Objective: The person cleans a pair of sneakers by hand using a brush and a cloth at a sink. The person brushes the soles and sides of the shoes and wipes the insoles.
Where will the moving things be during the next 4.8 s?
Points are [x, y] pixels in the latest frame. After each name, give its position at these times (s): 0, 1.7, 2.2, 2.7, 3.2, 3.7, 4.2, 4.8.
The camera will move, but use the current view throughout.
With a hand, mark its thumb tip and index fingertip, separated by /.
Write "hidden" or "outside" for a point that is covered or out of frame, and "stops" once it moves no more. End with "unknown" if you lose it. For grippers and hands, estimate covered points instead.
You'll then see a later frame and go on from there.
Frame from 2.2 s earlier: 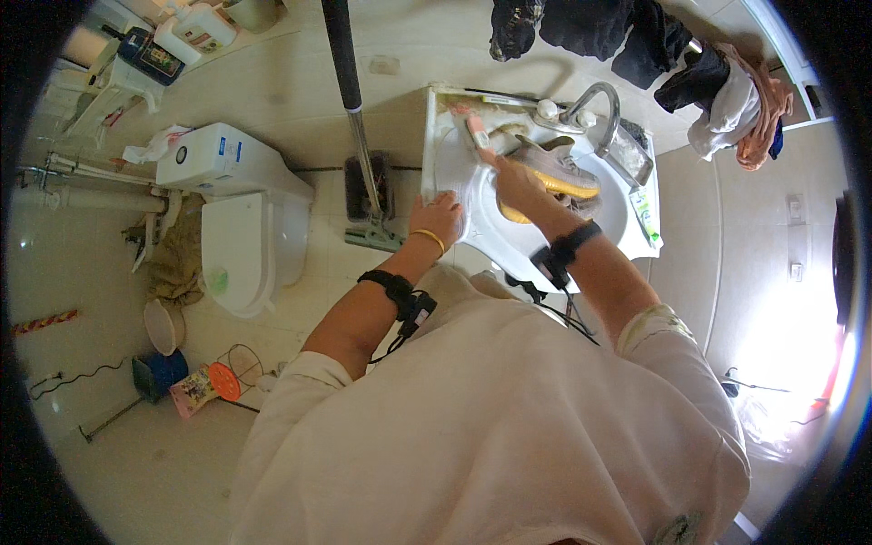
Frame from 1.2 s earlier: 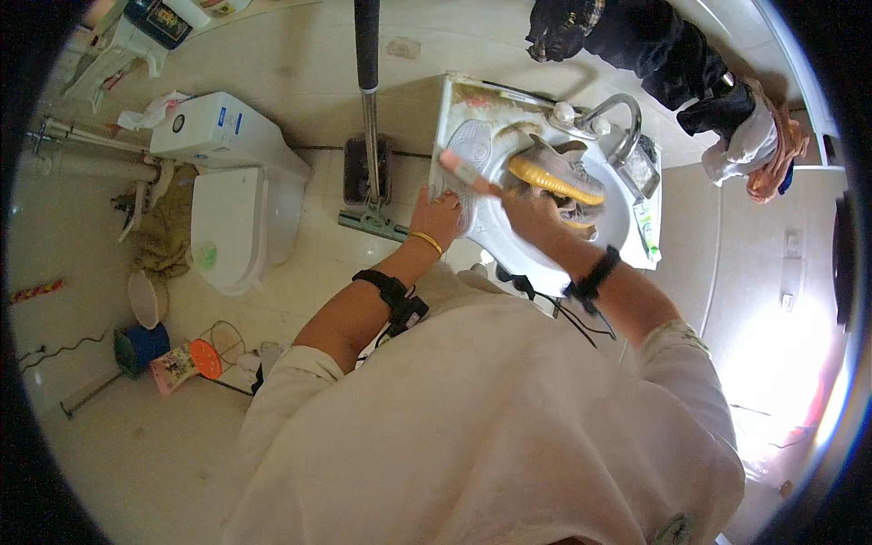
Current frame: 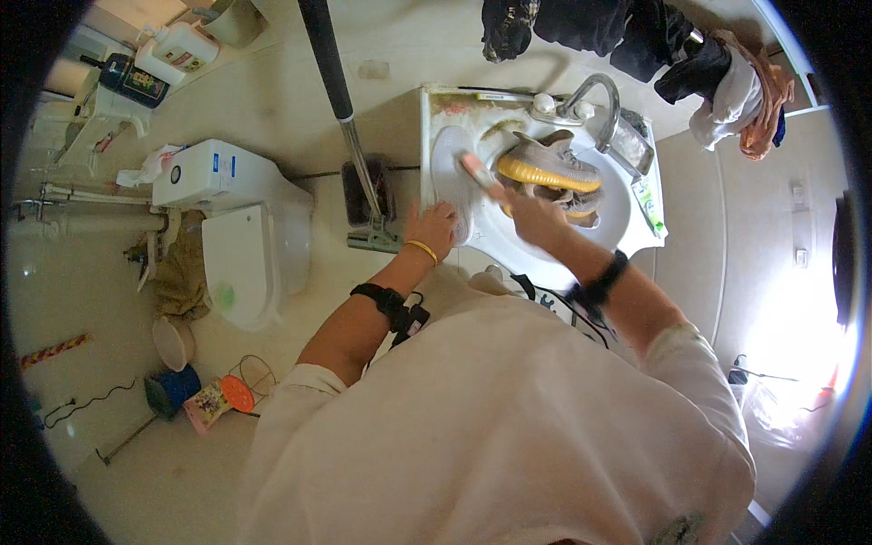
pink scrubbing brush: [482, 177] [473, 144] [467, 146] [472, 183] [481, 218] [532, 190] [537, 188] [514, 186]
beige insole with white underside: [452, 177] [455, 177] [453, 181] [448, 182] [446, 173] [453, 183] [424, 187] [453, 188]
left hand: [451, 230]/[454, 217] [452, 233]/[456, 218] [451, 232]/[455, 217] [451, 233]/[454, 219] [450, 220]/[445, 219] [437, 158]/[465, 147] [409, 194]/[409, 178] [454, 223]/[430, 196]
right hand: [514, 207]/[512, 186] [504, 185]/[497, 168] [496, 184]/[498, 177] [504, 214]/[505, 198] [511, 250]/[511, 230] [559, 233]/[550, 212] [572, 235]/[565, 217] [552, 219]/[536, 195]

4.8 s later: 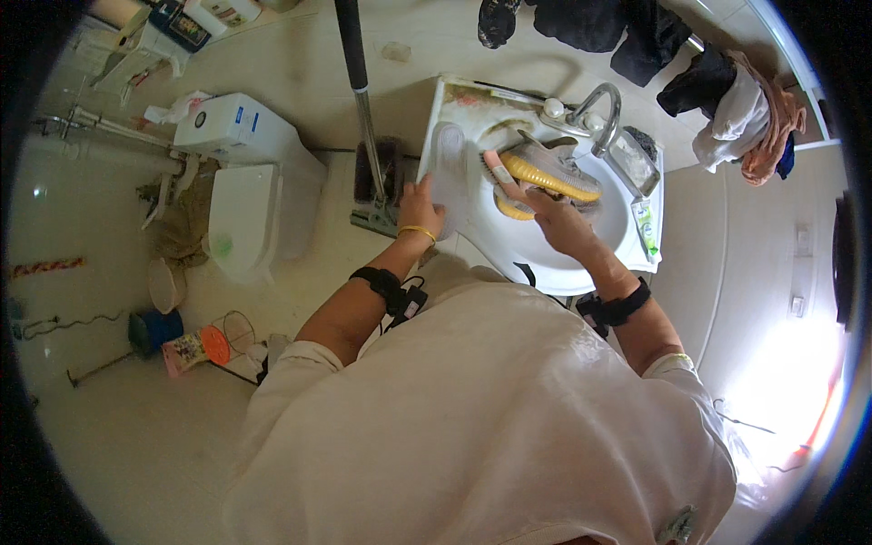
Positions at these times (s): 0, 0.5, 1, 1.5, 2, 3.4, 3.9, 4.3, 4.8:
pink scrubbing brush: [505, 178] [471, 165] [470, 150] [470, 154] [465, 201] [452, 150] [450, 154] [454, 149] [466, 178]
left hand: [444, 208]/[425, 179] [454, 218]/[452, 199] [454, 219]/[454, 197] [454, 219]/[453, 199] [459, 221]/[452, 207] [458, 227]/[453, 210] [456, 227]/[451, 207] [459, 226]/[454, 207] [454, 226]/[447, 210]
right hand: [539, 217]/[526, 191] [503, 207]/[492, 181] [497, 184]/[486, 163] [498, 192]/[489, 174] [502, 227]/[481, 205] [484, 185]/[468, 159] [485, 181]/[459, 156] [483, 182]/[473, 154] [498, 214]/[480, 187]

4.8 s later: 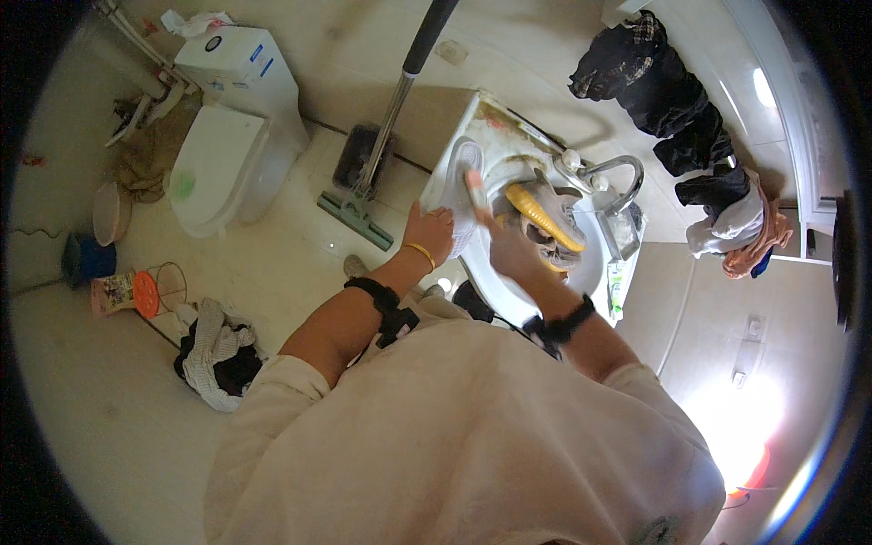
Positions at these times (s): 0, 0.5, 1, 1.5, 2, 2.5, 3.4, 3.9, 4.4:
pink scrubbing brush: [478, 198] [478, 214] [471, 179] [480, 161] [480, 178] [486, 174] [490, 188] [479, 160] [479, 155]
right hand: [497, 241]/[489, 210] [501, 250]/[487, 220] [489, 222]/[489, 190] [493, 198]/[496, 173] [502, 222]/[491, 194] [498, 210]/[495, 175] [515, 226]/[516, 198] [506, 205]/[506, 176] [502, 200]/[503, 176]

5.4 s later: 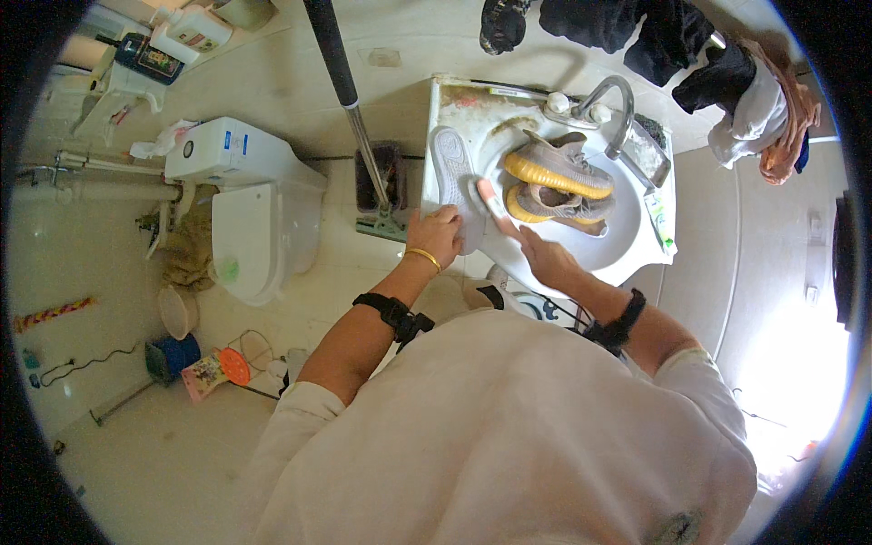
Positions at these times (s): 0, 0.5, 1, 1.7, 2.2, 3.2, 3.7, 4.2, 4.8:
pink scrubbing brush: [497, 210] [463, 197] [461, 156] [468, 207] [481, 165] [520, 207] [510, 209] [506, 218] [475, 166]
beige insole with white underside: [456, 188] [455, 181] [462, 186] [454, 181] [458, 187] [465, 179] [432, 201] [425, 209] [425, 205]
left hand: [460, 242]/[457, 221] [458, 242]/[456, 224] [462, 236]/[459, 221] [462, 240]/[457, 220] [468, 250]/[459, 218] [482, 206]/[475, 170] [456, 226]/[457, 201] [465, 229]/[462, 198] [461, 211]/[467, 195]
right hand: [522, 245]/[520, 224] [505, 223]/[495, 196] [499, 187]/[495, 164] [508, 225]/[497, 200] [520, 208]/[515, 191] [552, 242]/[543, 226] [548, 249]/[538, 230] [546, 253]/[534, 230] [516, 203]/[507, 184]

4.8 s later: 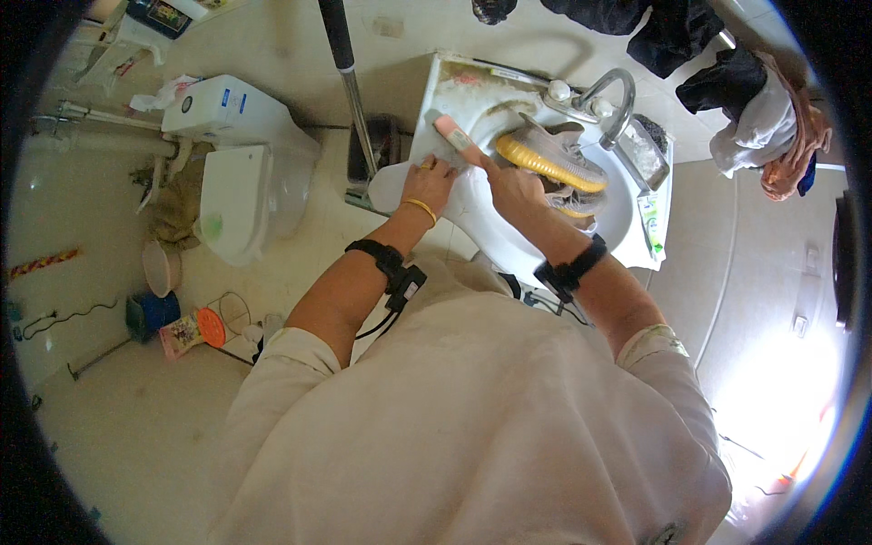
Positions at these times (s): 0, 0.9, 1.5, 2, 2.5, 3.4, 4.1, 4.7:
pink scrubbing brush: [462, 143] [451, 142] [463, 186] [448, 159] [532, 220] [633, 245] [515, 148] [478, 172]
beige insole with white underside: [409, 178] [435, 163] [436, 165] [436, 168] [505, 176] [568, 159] [556, 157] [556, 157]
left hand: [445, 188]/[452, 172] [450, 214]/[458, 200] [450, 228]/[451, 217] [448, 229]/[456, 213] [500, 173]/[501, 163] [536, 130]/[529, 128] [453, 146]/[456, 154] [445, 203]/[451, 183]
right hand: [500, 185]/[494, 164] [491, 184]/[481, 164] [498, 221]/[487, 195] [477, 206]/[470, 181] [580, 245]/[579, 236] [644, 300]/[645, 294] [537, 224]/[540, 218] [500, 222]/[502, 195]

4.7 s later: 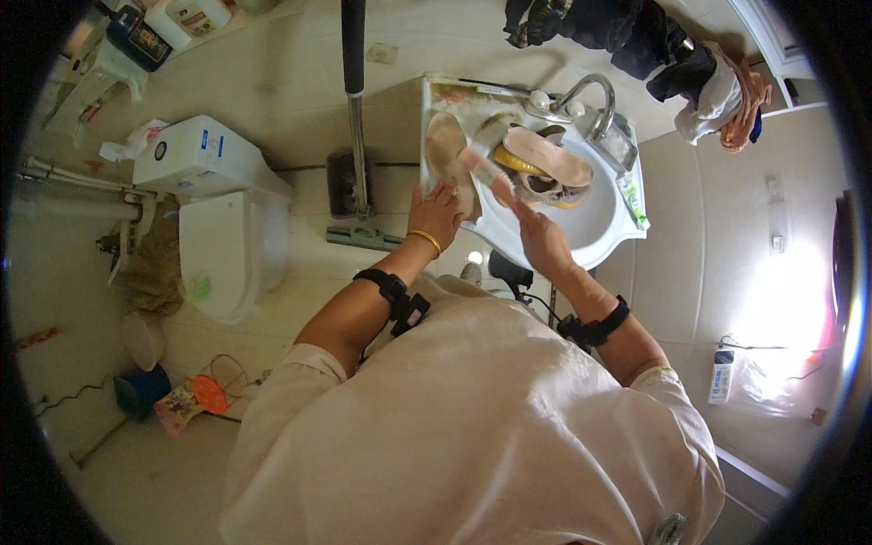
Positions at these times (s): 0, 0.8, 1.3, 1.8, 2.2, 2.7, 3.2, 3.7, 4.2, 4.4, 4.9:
pink scrubbing brush: [493, 180] [473, 187] [637, 191] [623, 148] [620, 183] [468, 191] [464, 175] [454, 135] [463, 140] [471, 173] [459, 131]
left hand: [459, 215]/[460, 196] [459, 222]/[462, 205] [449, 222]/[453, 202] [441, 221]/[444, 203] [438, 217]/[442, 199] [448, 214]/[452, 198] stops
right hand: [520, 221]/[517, 197] [508, 219]/[495, 200] [644, 212]/[649, 216] [621, 164]/[637, 175] [652, 217]/[643, 218] [513, 213]/[503, 203] [501, 205]/[480, 181] [483, 181]/[478, 157] [496, 181]/[487, 161] [502, 192]/[491, 173] [488, 173]/[481, 159]

